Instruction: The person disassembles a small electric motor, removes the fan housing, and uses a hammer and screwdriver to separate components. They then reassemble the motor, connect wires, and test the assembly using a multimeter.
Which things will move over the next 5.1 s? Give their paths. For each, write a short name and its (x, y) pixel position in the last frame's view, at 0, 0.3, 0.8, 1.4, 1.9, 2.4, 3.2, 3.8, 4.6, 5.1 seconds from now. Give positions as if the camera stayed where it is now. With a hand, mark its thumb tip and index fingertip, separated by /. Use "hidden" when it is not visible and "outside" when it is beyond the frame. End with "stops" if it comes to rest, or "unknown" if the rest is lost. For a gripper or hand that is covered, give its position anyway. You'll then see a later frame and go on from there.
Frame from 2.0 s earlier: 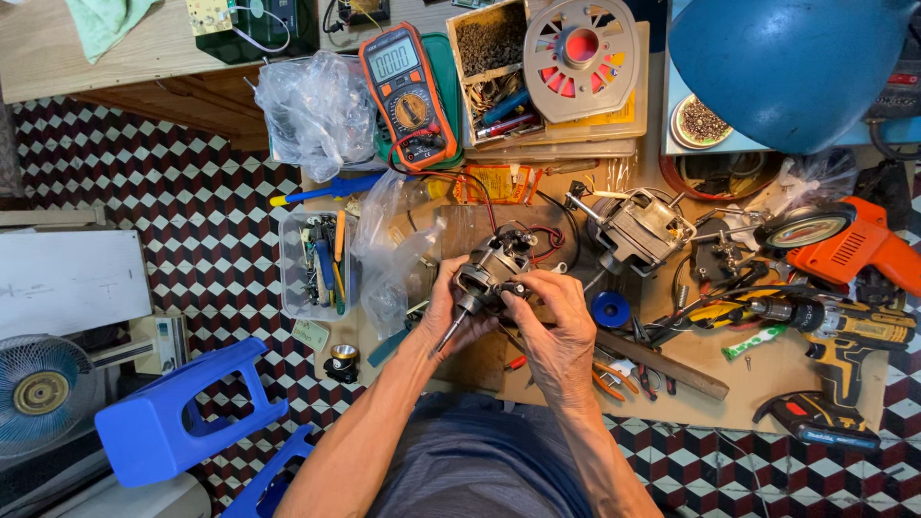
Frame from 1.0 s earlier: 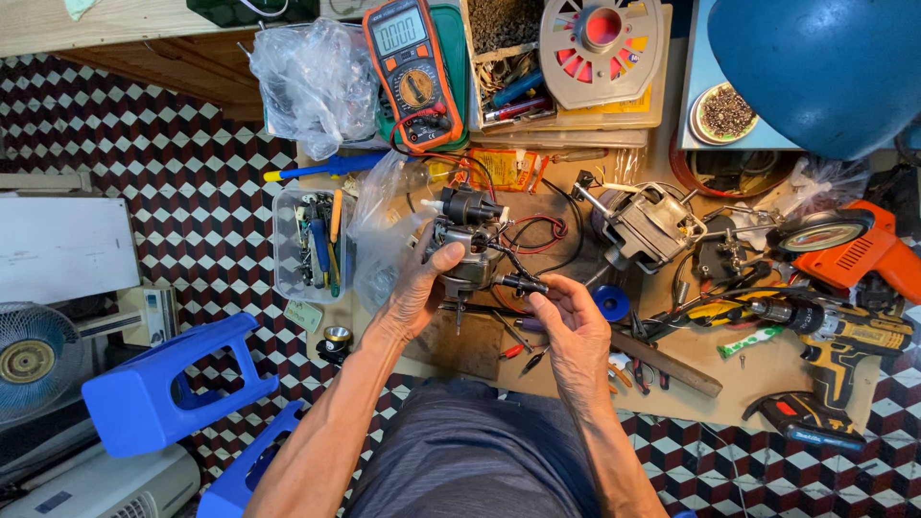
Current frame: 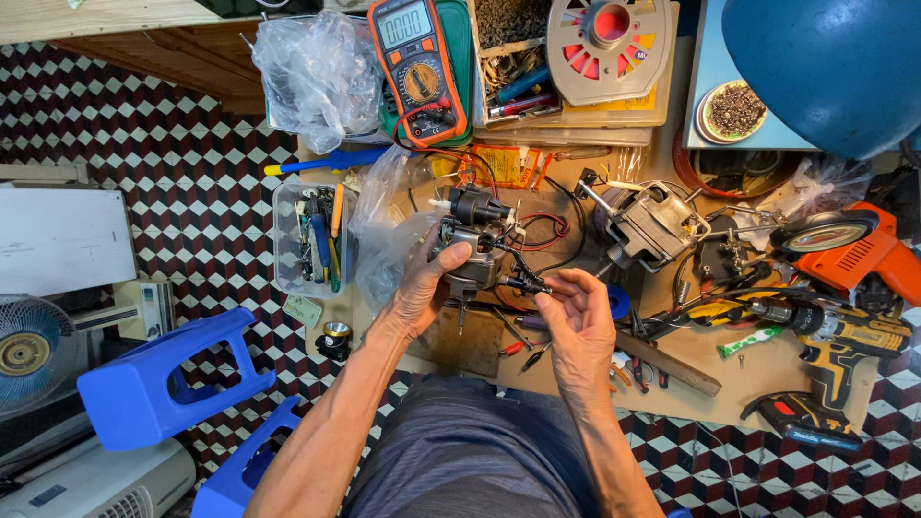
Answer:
small silver fan motor with black gearbox: (471, 250) (473, 255) (473, 255) (478, 255) (483, 259) (479, 265) (481, 327) (514, 344) (463, 344) (464, 354)
left hand: (462, 252)/(461, 215) (461, 256)/(459, 216) (466, 252)/(465, 221) (469, 239)/(477, 241) (473, 236)/(485, 265) (468, 247)/(485, 275) (428, 320)/(443, 264) (520, 408)/(517, 307) (462, 343)/(468, 310) (449, 353)/(457, 303)
right hand: (542, 300)/(561, 274) (542, 305)/(561, 278) (543, 303)/(546, 284) (552, 292)/(545, 285) (557, 284)/(549, 285) (529, 293)/(528, 281) (524, 340)/(523, 338) (594, 346)/(577, 350) (541, 312)/(540, 318) (532, 308)/(521, 315)

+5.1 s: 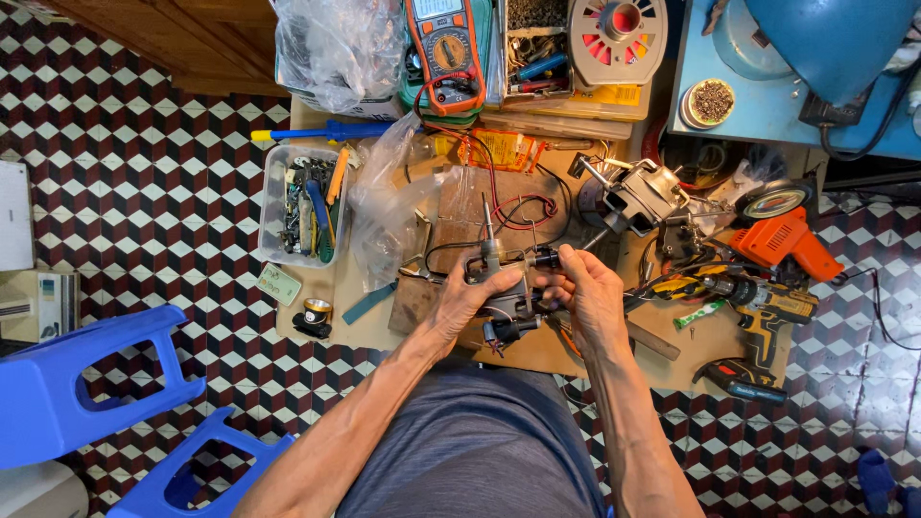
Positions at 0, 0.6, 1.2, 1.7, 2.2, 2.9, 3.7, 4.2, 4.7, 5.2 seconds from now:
small silver fan motor with black gearbox: (505, 292) (507, 301) (492, 318) (485, 299) (498, 303) hidden hidden hidden hidden hidden
left hand: (510, 278)/(490, 252) (505, 297)/(495, 255) (476, 317)/(466, 308) (469, 326)/(455, 314) (494, 273)/(480, 264) (500, 226)/(487, 212) (498, 225)/(488, 214) unknown
right hand: (568, 248)/(554, 258) (562, 251)/(551, 250) (502, 264)/(499, 267) (484, 247)/(480, 251) (504, 244)/(497, 254) outside outside outside outside outside

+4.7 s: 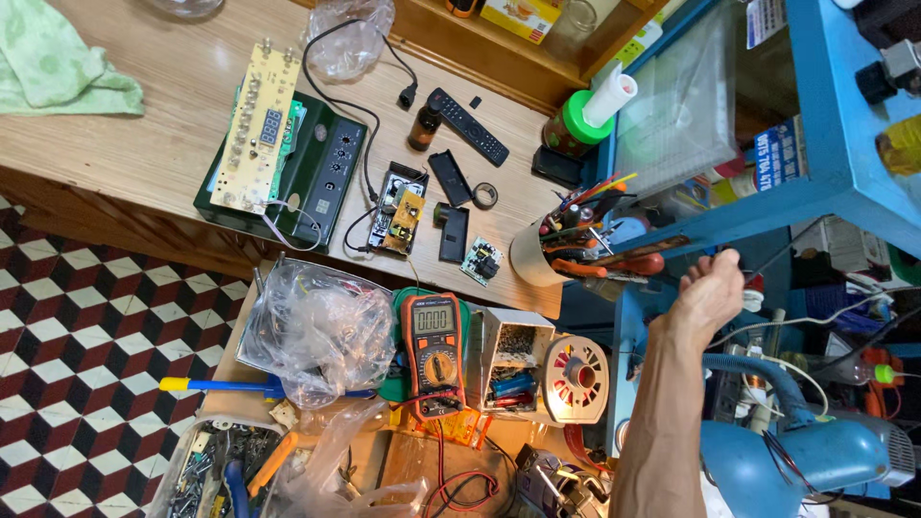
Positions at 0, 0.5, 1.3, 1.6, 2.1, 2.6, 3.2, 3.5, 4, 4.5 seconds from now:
long red-handled screwdriver: (622, 265) (645, 277) outside outside outside outside outside outside outside outside
right hand: (731, 250)/(710, 249) (660, 277)/(664, 267) outside outside outside outside outside outside outside outside

